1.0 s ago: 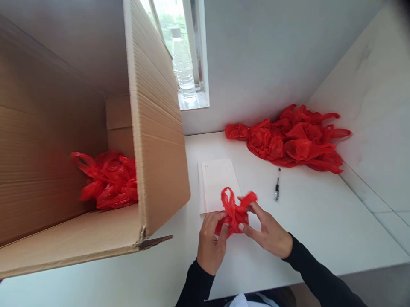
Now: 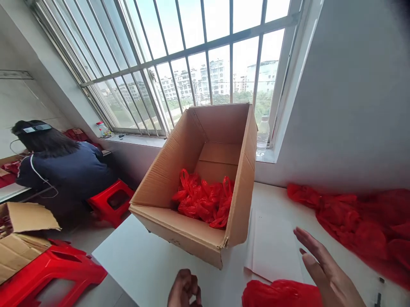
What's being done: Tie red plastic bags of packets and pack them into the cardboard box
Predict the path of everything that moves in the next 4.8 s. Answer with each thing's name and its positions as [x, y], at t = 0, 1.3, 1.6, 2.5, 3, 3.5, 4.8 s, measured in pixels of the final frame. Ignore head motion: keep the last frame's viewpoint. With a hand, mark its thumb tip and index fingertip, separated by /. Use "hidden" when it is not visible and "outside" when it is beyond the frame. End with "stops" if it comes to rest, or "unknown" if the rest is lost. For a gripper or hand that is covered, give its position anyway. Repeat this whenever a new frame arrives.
red plastic bag of packets: [281, 295] [281, 295] [281, 295] [294, 287] [305, 281] [326, 280] [314, 293]
open cardboard box: [204, 179] [190, 171] [191, 169] [202, 159] stops

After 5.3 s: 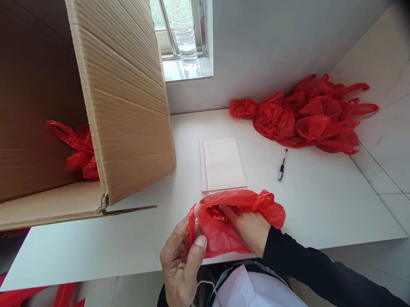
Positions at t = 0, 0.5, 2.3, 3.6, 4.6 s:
red plastic bag of packets: [232, 222] [234, 216] [230, 254] [230, 224] [230, 212]
left hand: [203, 237]/[195, 214] [208, 235]/[200, 212] [260, 231]/[267, 222] [239, 210]/[228, 205] [205, 232]/[204, 204]
right hand: [234, 223]/[220, 207] [249, 211]/[243, 210] [251, 220]/[239, 181] [239, 207]/[230, 199] [254, 180]/[254, 184]

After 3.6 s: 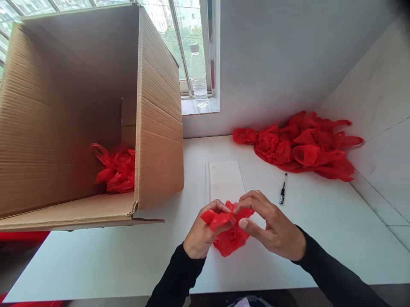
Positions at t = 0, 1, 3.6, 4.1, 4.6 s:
red plastic bag of packets: [230, 232] [232, 230] [106, 134] stops
red plastic bag of packets: [244, 136] [244, 136] [244, 136] [238, 132] [233, 165]
left hand: [239, 223]/[230, 219] [209, 247]/[209, 220] unknown
right hand: [239, 221]/[232, 214] [255, 199]/[256, 204] [255, 195]/[250, 190] [239, 144]/[240, 139] [249, 189]/[242, 177]

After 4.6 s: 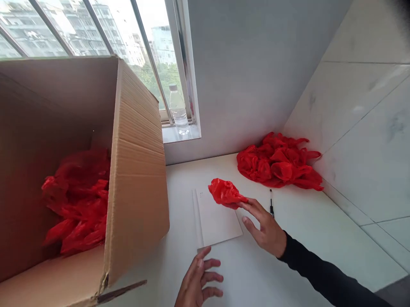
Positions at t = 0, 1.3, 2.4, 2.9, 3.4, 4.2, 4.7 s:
red plastic bag of packets: [225, 194] [237, 273] [240, 280] [236, 279] [231, 280] [237, 277] [237, 280]
left hand: [198, 256]/[211, 250] [229, 271]/[231, 255] [227, 276]/[228, 280] [209, 272]/[211, 269] [205, 272]/[207, 259] [206, 276]/[199, 292] [199, 290]/[198, 273]
right hand: [245, 218]/[236, 205] [242, 261]/[239, 257] [252, 261]/[252, 267] [257, 249]/[257, 252] [265, 239]/[262, 244] [264, 236]/[258, 234] [268, 254]/[268, 256]

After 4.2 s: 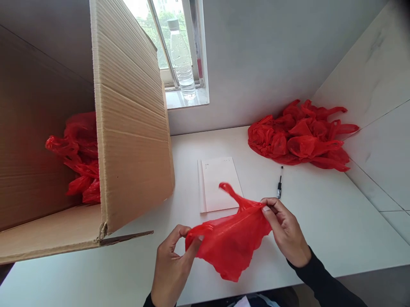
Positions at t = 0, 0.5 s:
left hand: [201, 234]/[194, 246] [192, 246]/[193, 232]
right hand: [264, 207]/[258, 205] [266, 224]/[265, 225]

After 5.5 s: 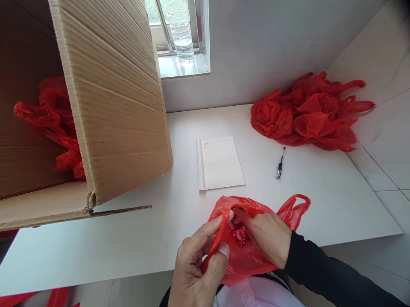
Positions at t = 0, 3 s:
red plastic bag of packets: [247, 239] [224, 255]
left hand: [219, 245]/[217, 219] [224, 254]/[229, 240]
right hand: [250, 233]/[237, 219] [224, 224]/[210, 214]

